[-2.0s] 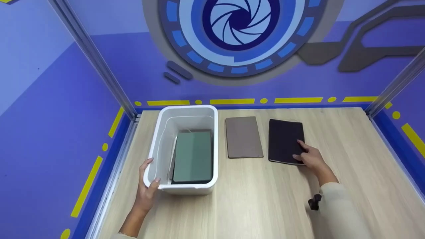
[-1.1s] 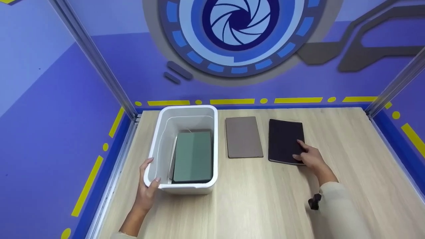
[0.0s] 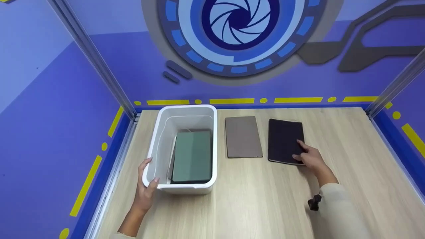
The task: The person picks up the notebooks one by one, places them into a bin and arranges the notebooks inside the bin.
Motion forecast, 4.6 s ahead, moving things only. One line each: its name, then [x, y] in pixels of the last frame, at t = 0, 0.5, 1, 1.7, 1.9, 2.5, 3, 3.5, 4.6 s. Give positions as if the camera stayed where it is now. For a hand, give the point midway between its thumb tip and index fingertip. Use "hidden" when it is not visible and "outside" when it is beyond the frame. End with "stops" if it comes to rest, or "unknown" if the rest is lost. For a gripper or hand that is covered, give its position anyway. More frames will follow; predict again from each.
black notebook: [286, 141] [286, 141] [285, 141] [284, 140] [284, 140] [280, 133] [258, 128] [239, 127] [188, 160]
right hand: [299, 149] [299, 149] [298, 149] [297, 147] [297, 146] [294, 139] [274, 134] [255, 135] [210, 145]

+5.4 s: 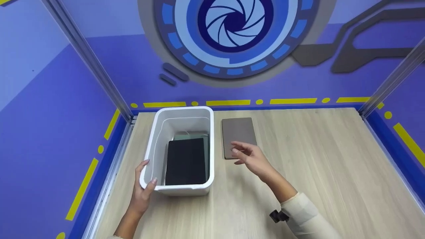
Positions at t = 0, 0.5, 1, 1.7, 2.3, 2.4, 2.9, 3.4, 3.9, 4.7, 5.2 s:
gray-brown notebook: [239, 138] [239, 138] [239, 138] [239, 138] [235, 138] [235, 137] [239, 136] [240, 144] [248, 148] [246, 147] [245, 145]
right hand: [234, 150] [248, 158] [254, 157] [250, 152] [244, 151] [245, 149] [247, 149] [253, 151] [259, 155] stops

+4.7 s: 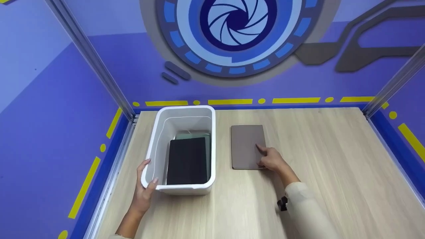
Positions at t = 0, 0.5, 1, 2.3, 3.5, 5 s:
gray-brown notebook: [248, 147] [248, 147] [248, 147] [249, 147] [247, 146] [246, 129]
right hand: [260, 156] [260, 155] [260, 155] [261, 155] [261, 153] [265, 137]

